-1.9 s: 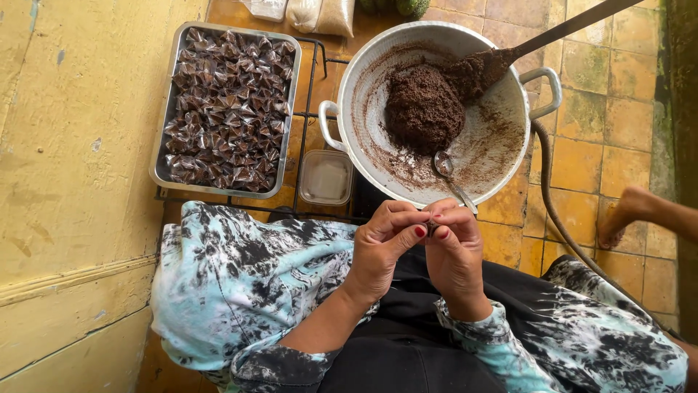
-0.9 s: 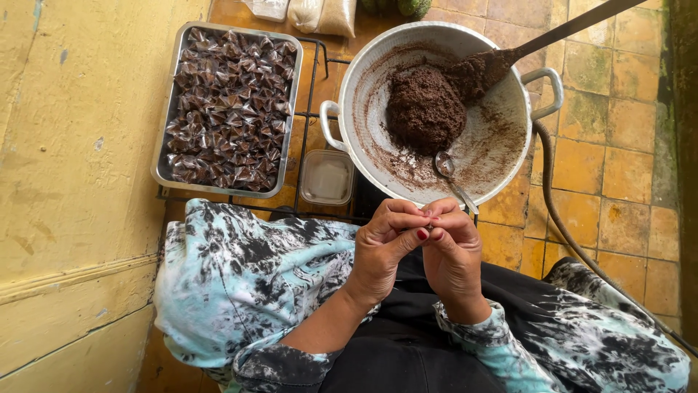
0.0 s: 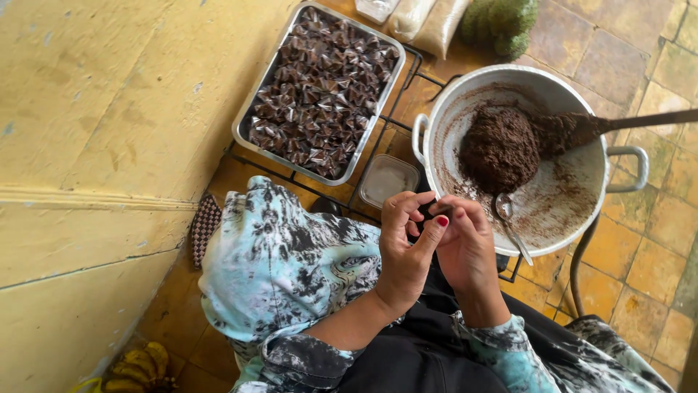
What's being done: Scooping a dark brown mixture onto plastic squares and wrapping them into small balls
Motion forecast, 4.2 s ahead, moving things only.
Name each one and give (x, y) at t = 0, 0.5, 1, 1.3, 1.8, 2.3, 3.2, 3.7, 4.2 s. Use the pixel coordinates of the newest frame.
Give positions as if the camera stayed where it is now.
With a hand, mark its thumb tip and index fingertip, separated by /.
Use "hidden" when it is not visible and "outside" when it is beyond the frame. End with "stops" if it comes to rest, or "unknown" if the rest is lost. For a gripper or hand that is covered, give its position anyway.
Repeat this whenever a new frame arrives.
small plastic-wrapped brown ball: (429, 209) (347, 125) hidden hidden hidden hidden hidden hidden hidden
left hand: (443, 218)/(431, 196) (432, 224)/(448, 210) (457, 237)/(468, 251) (469, 250)/(486, 230) (490, 270)/(503, 265) (475, 255)/(485, 252) (470, 241)/(479, 238) (468, 243)/(479, 236) (435, 217)/(431, 197)
right hand: (460, 211)/(453, 203) (356, 139)/(352, 117) (381, 194)/(376, 185) (391, 234)/(383, 223) (409, 235)/(402, 231) (380, 192)/(381, 174) (386, 176)/(386, 192) (392, 188)/(393, 192) (448, 216)/(439, 215)

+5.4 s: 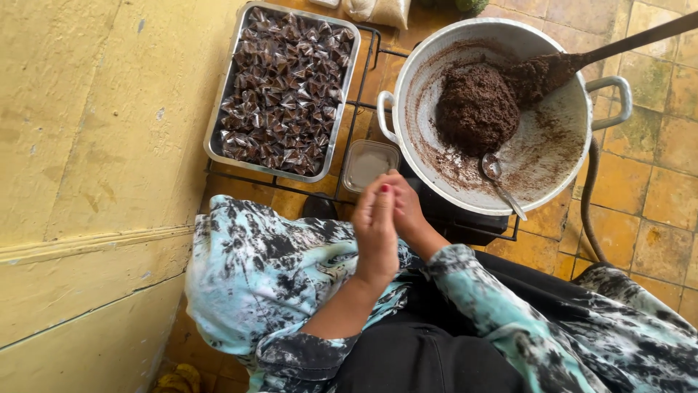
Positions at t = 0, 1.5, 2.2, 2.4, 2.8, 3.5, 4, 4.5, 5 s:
small metal spoon: (502, 186) (510, 169) (487, 166) (484, 167) (480, 167) (497, 177) (523, 180) (508, 195) (502, 202)
clear plastic square wrapper: hidden (441, 203) (439, 198) (440, 198) (432, 195) (435, 196) (441, 179) (464, 185) (461, 183)
left hand: (388, 191)/(399, 179) (440, 209)/(444, 187) (440, 205)/(443, 182) (440, 205)/(442, 182) (431, 203)/(434, 179) (436, 204)/(437, 181) (438, 195)/(436, 170) (468, 200)/(457, 169) (459, 201)/(447, 167)
right hand: (376, 190)/(375, 192) (513, 172)/(516, 169) (480, 179)/(482, 169) (477, 180)/(480, 171) (485, 182)/(482, 175) (503, 185)/(498, 182) (554, 199)/(541, 185) (536, 255)/(532, 232) (514, 258)/(513, 236)

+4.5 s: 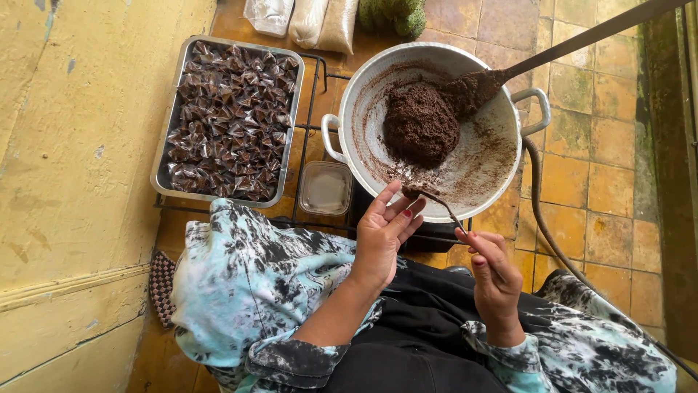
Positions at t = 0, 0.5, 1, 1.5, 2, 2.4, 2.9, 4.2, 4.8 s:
clear plastic square wrapper: (407, 198) (402, 196) (402, 199) (408, 212) (413, 218) (417, 226) (421, 230) (433, 240) (434, 254)
left hand: (411, 212)/(400, 183) (401, 214)/(389, 182) (398, 210)/(384, 180) (396, 212)/(387, 189) (398, 215)/(401, 201) (401, 216)/(406, 215) (405, 228)/(412, 212) (425, 241)/(427, 228) (424, 254)/(433, 243)
right hand: (476, 258)/(470, 237) (457, 263)/(453, 242) (469, 264)/(465, 245) (442, 211)/(443, 199) (425, 231)/(424, 215) (426, 233)/(424, 218) (439, 233)/(432, 222) (447, 254)/(459, 241) (458, 257)/(420, 216)

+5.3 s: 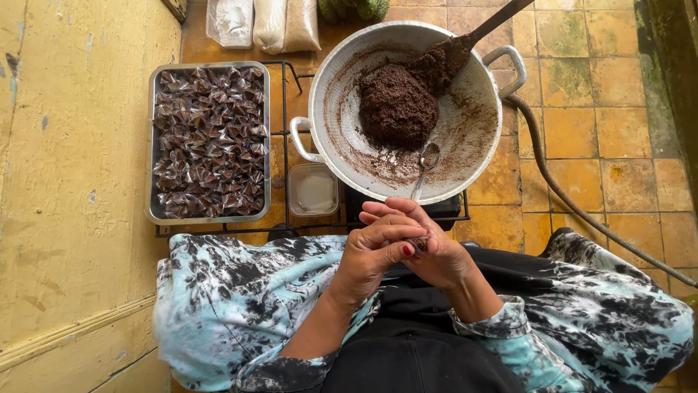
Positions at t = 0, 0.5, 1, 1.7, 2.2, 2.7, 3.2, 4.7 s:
clear plastic square wrapper: (419, 242) (414, 230) (407, 222) (412, 224) (403, 212) (405, 213) (403, 221) (398, 220)
left hand: (412, 246)/(417, 229) (413, 237)/(413, 217) (393, 219)/(400, 201) (404, 220)/(406, 219) (393, 213)/(395, 205) (395, 216)/(396, 208) (397, 220)/(396, 211) (393, 224)/(387, 221)
right hand: (437, 248)/(389, 202) (423, 233)/(403, 182) (413, 227)/(411, 217) (421, 214)/(415, 217) (413, 222)/(409, 205) (418, 217)/(414, 204) (410, 222)/(406, 210) (406, 220)/(402, 215)

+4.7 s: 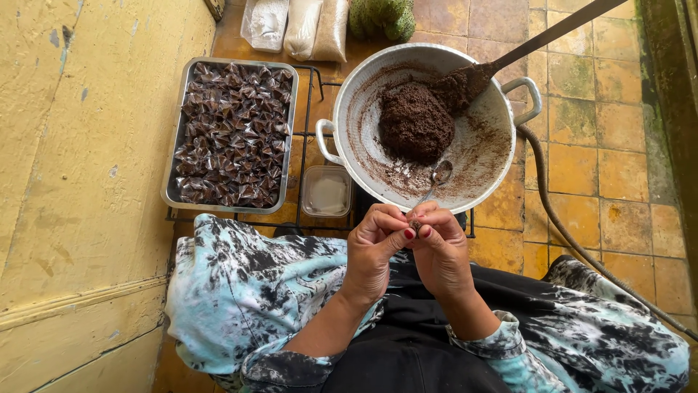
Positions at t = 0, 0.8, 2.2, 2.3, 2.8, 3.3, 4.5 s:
clear plastic square wrapper: (416, 225) (417, 226) (407, 229) (399, 224) (320, 201) hidden hidden
left hand: (410, 228)/(405, 225) (414, 228)/(411, 217) (401, 232)/(399, 221) (391, 227)/(386, 213) (346, 222)/(347, 213) (355, 233)/(356, 224) (251, 245)/(242, 239)
right hand: (423, 226)/(419, 221) (425, 228)/(421, 221) (413, 225)/(409, 221) (407, 219)/(402, 217) (357, 230)/(327, 190) (283, 121)/(296, 110) (319, 277)/(301, 266)

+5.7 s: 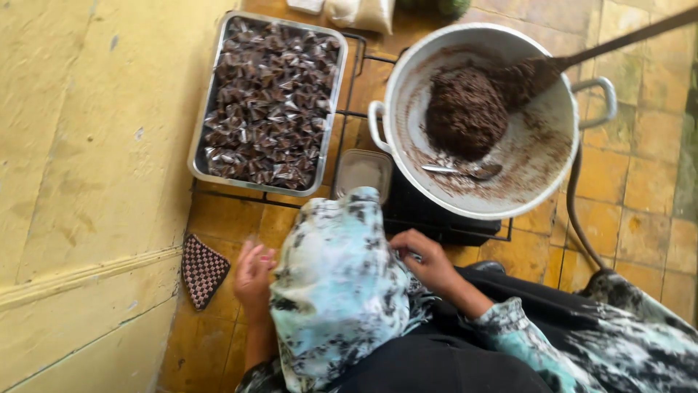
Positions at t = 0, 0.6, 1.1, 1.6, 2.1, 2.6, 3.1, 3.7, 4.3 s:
small metal spoon: (462, 171) (462, 171) (462, 171) (462, 171) (462, 171) (474, 176) (453, 166) (478, 164) (469, 157)
clear plastic square wrapper: hidden hidden (449, 231) (417, 221) (386, 219) (399, 215) (408, 213) (430, 214) (424, 214)
left hand: (271, 258)/(262, 248) (437, 281)/(458, 279) (446, 230)/(443, 223) (401, 210)/(411, 209) (362, 212)/(376, 203) (374, 214)/(388, 207) (385, 217)/(398, 211) (416, 220)/(427, 211) (408, 217)/(420, 209)
right hand: (399, 256)/(388, 246) (470, 282)/(428, 250) (462, 233)/(456, 237) (434, 221)/(430, 219) (384, 203)/(379, 200) (435, 171)/(427, 168) (457, 170)/(454, 165) (484, 187)/(480, 176) (473, 177)/(468, 168)

